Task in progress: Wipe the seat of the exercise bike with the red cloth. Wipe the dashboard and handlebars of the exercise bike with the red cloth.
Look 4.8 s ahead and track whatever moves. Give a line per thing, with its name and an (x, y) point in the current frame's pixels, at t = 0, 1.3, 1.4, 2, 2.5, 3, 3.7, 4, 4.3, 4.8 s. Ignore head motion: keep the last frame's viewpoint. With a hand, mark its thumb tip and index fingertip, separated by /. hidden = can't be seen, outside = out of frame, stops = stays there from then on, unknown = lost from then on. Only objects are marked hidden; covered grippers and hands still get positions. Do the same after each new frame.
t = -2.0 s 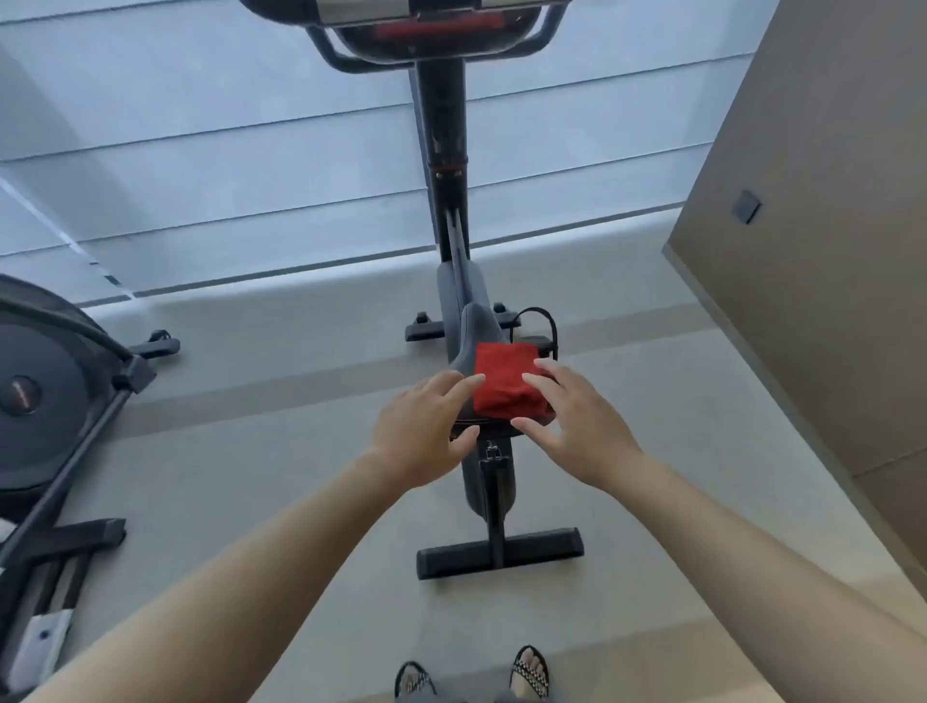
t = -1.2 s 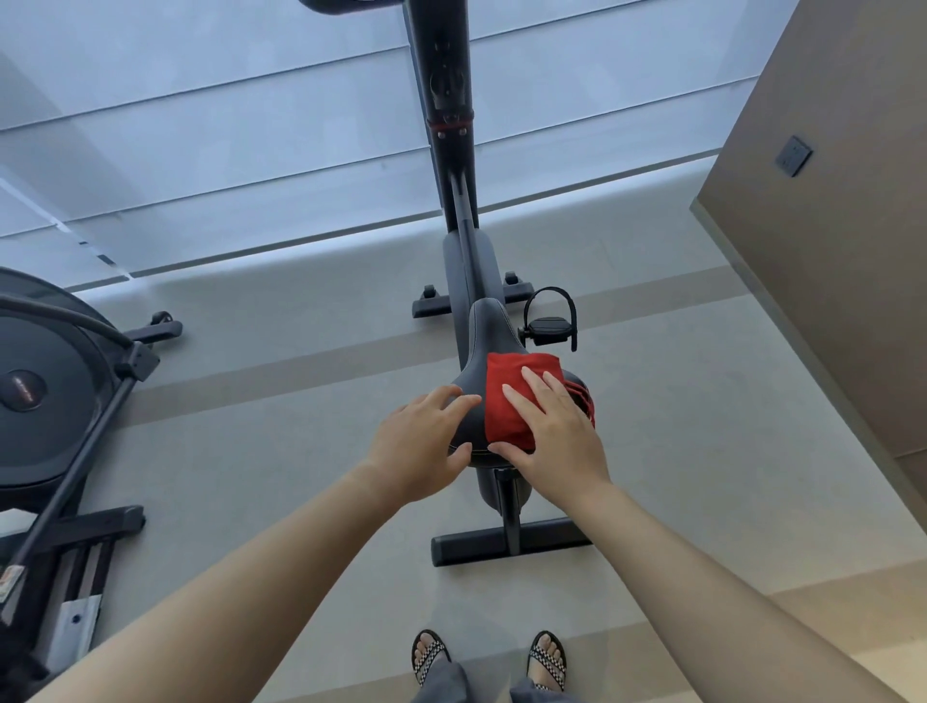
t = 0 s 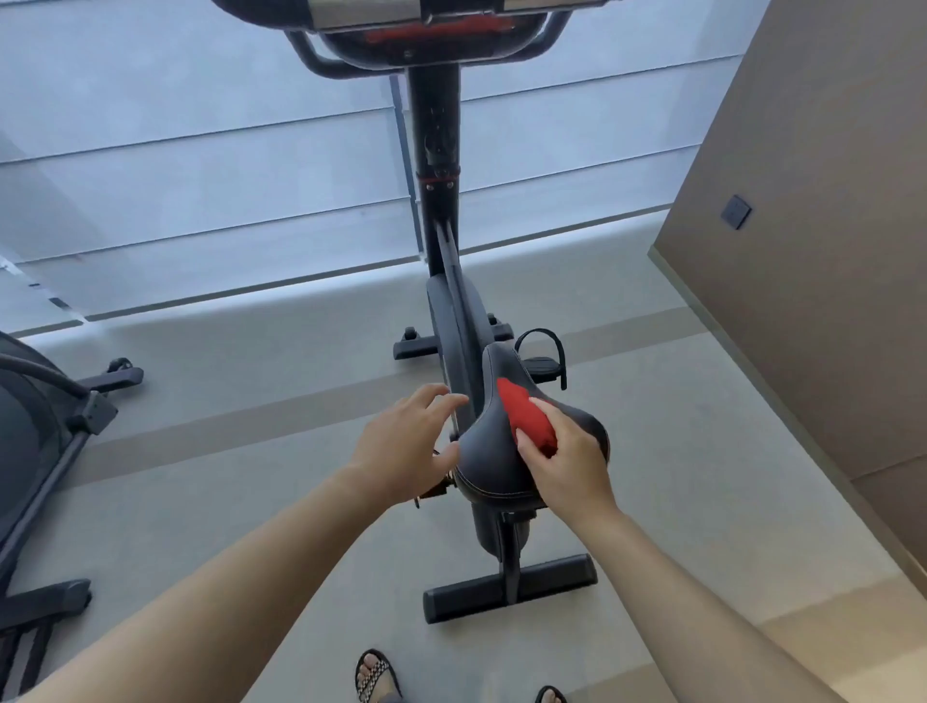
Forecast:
red cloth: (527, 415) outside outside outside outside outside outside outside outside outside
left hand: (464, 434)/(468, 385) outside outside outside outside outside outside outside outside outside
right hand: (518, 429)/(524, 398) outside outside outside outside outside outside outside outside outside

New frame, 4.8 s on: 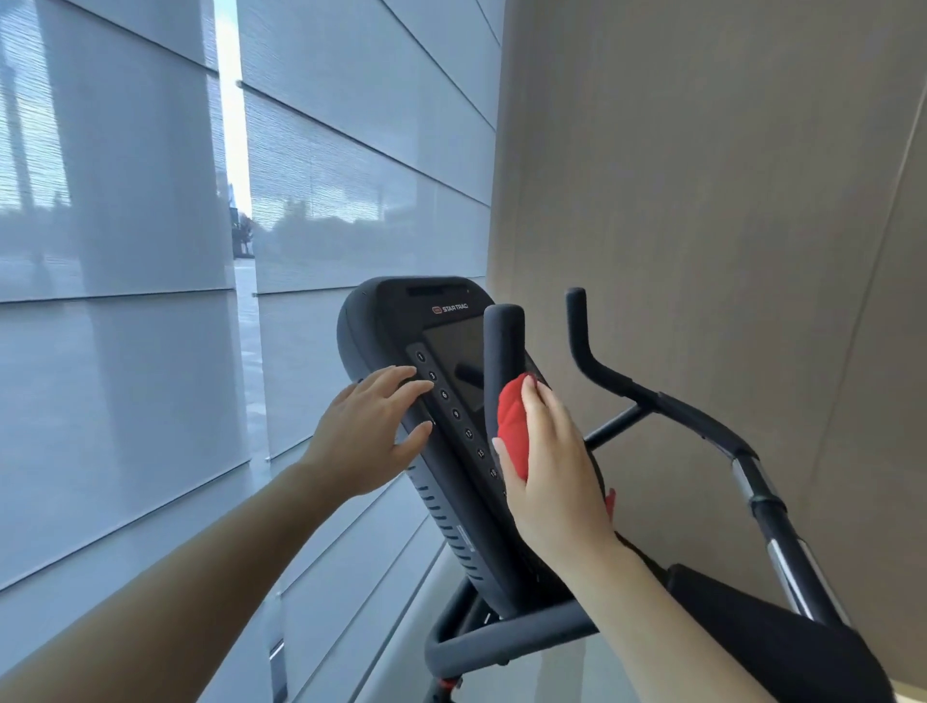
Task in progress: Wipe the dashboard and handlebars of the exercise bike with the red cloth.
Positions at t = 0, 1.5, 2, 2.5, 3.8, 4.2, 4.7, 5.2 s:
red cloth: (514, 425) (517, 380) (488, 362) (505, 410) (487, 404) (488, 326) (505, 398) (498, 411)
left hand: (429, 421)/(428, 379) (451, 382)/(455, 370) (449, 382)/(454, 376) stops
right hand: (489, 435)/(518, 368) (491, 363)/(532, 314) (462, 384)/(493, 320) (483, 403)/(521, 343) (463, 421)/(495, 354) (469, 339)/(490, 281) (481, 400)/(518, 337) (476, 408)/(516, 350)

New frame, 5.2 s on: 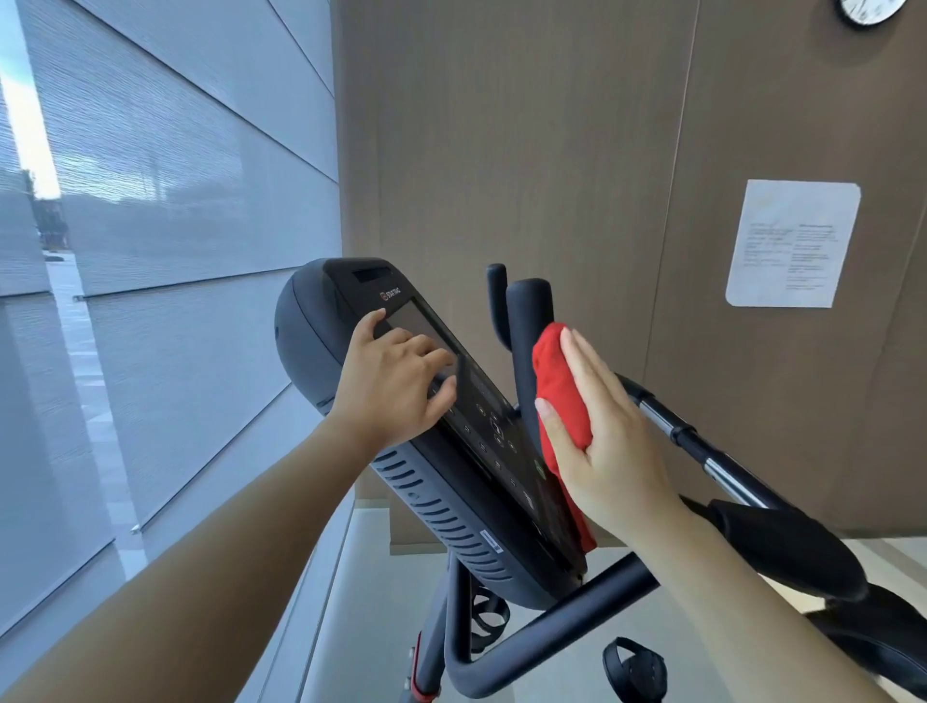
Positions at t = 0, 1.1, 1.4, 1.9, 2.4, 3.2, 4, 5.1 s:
red cloth: (559, 394) (603, 404) (596, 453) (664, 485) (672, 470) (576, 455) (627, 488) (686, 507)
left hand: (451, 372)/(437, 372) (492, 280)/(499, 266) (557, 233)/(553, 248) (562, 246)/(555, 273) (512, 336)/(495, 307) (454, 422)/(448, 395) (458, 428)/(451, 399) (558, 436)/(552, 412)
right hand: (539, 396)/(561, 326) (583, 396)/(596, 334) (578, 473)/(569, 394) (649, 481)/(616, 423) (665, 461)/(640, 404) (525, 483)/(559, 404) (587, 513)/(607, 447) (680, 497)/(645, 446)

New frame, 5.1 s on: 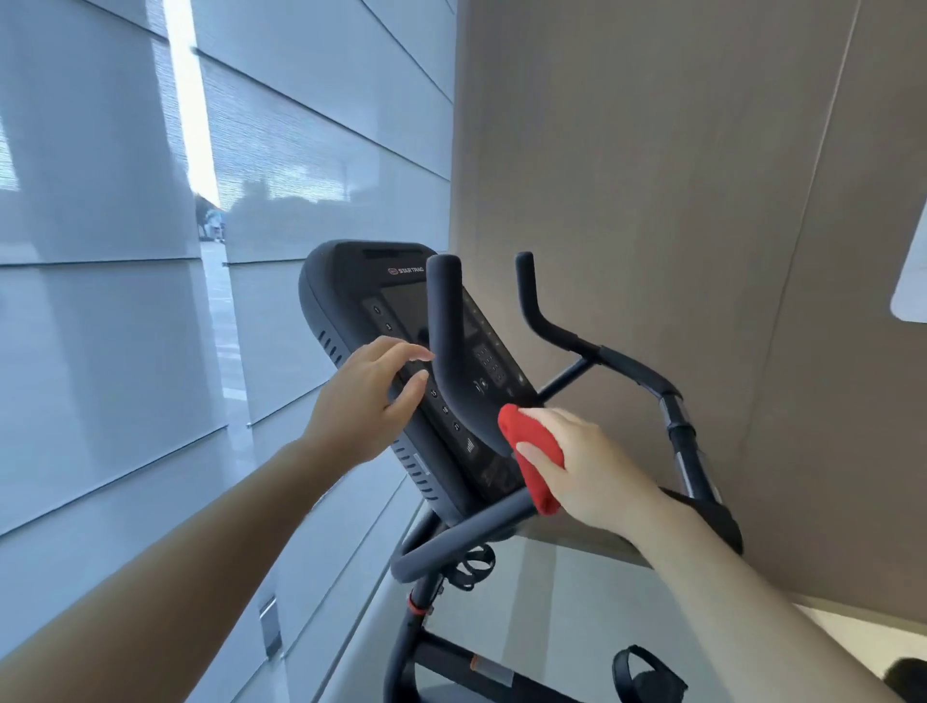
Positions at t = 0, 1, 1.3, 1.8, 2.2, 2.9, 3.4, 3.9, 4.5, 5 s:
red cloth: (532, 449) (618, 486) (624, 491) (520, 383) (454, 318) (451, 338) (460, 382) (461, 386) (426, 280) (421, 325)
left hand: (420, 370)/(431, 356) (550, 378)/(551, 387) (543, 376)/(552, 380) (392, 335)/(407, 336) (388, 314)/(395, 307) (392, 320)/(395, 327) (393, 319)/(395, 330) (396, 324)/(395, 333) (378, 317)/(382, 320) (379, 316)/(386, 323)
right hand: (520, 437)/(514, 398) (600, 489)/(584, 436) (606, 480)/(599, 435) (513, 360)/(505, 345) (441, 290)/(461, 265) (432, 335)/(464, 282) (437, 380)/(459, 331) (440, 380)/(461, 336) (406, 297)/(421, 252) (407, 324)/(444, 279)

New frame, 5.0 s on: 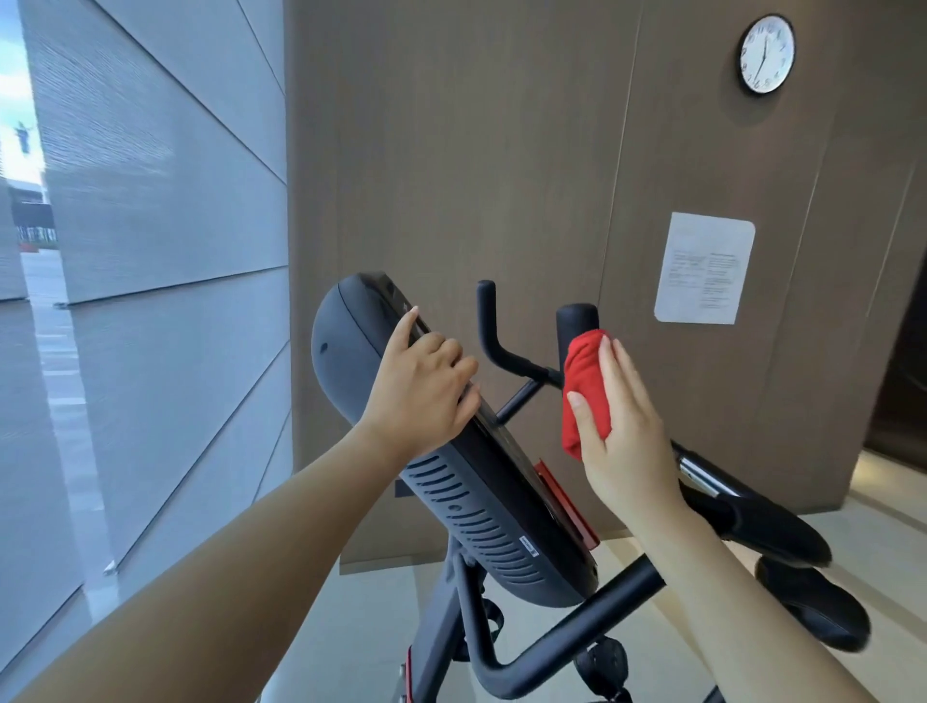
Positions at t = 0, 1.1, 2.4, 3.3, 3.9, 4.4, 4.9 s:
red cloth: (585, 388) (660, 440) (616, 393) (621, 417) (637, 442) (670, 454) (605, 423)
left hand: (474, 378)/(451, 382) (507, 399)/(479, 404) (491, 398)/(460, 364) (474, 408)/(447, 377) (471, 368)/(445, 354) (475, 384)/(460, 388) (482, 396)/(457, 396)
right hand: (575, 390)/(601, 333) (639, 423)/(629, 389) (609, 397)/(590, 327) (625, 410)/(585, 359) (633, 443)/(598, 412) (642, 447)/(632, 420) (584, 459)/(607, 381)

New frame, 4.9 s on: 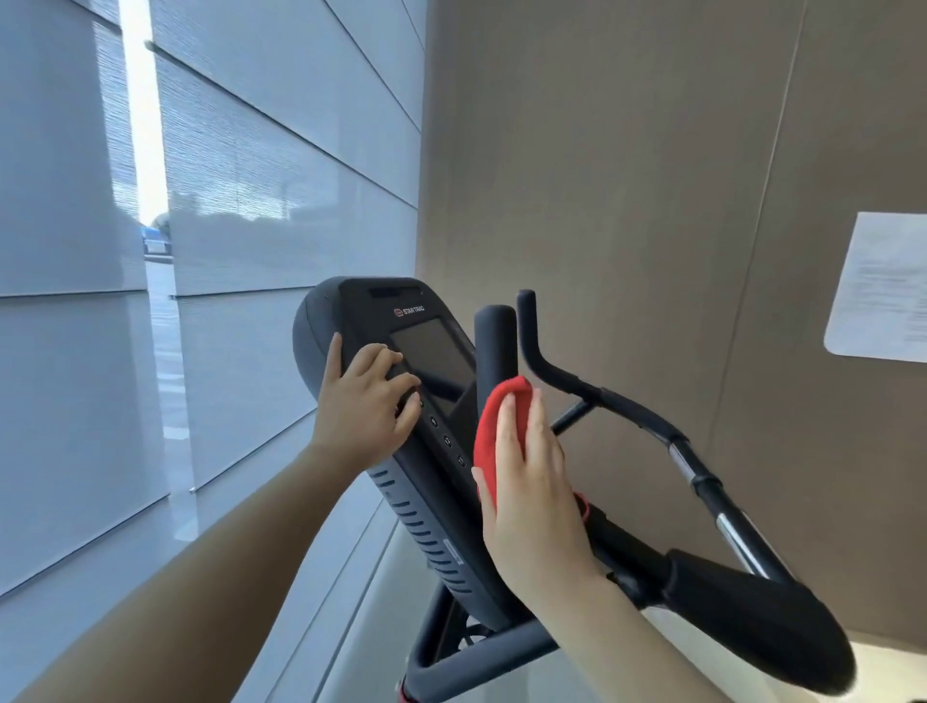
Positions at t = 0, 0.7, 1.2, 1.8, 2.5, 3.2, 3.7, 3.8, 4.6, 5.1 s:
red cloth: (503, 432) (649, 511) (736, 535) (790, 629) (737, 606) (733, 590) (768, 579) (732, 573) (791, 608) (715, 572)
left hand: (414, 392)/(407, 391) (423, 435)/(418, 415) (528, 447)/(522, 419) (634, 438)/(624, 434) (647, 453)/(635, 456) (639, 445)/(628, 445) (634, 445)/(622, 450) (632, 440)/(619, 445) (620, 449)/(607, 454) (616, 445)/(607, 452)
right hand: (471, 464)/(512, 388) (641, 481)/(624, 436) (732, 502)/(701, 458) (796, 650)/(730, 552) (721, 612)/(702, 539) (726, 561)/(706, 529) (767, 540)/(743, 503) (716, 539)/(685, 506) (793, 611)/(737, 561) (714, 563)/(666, 522)

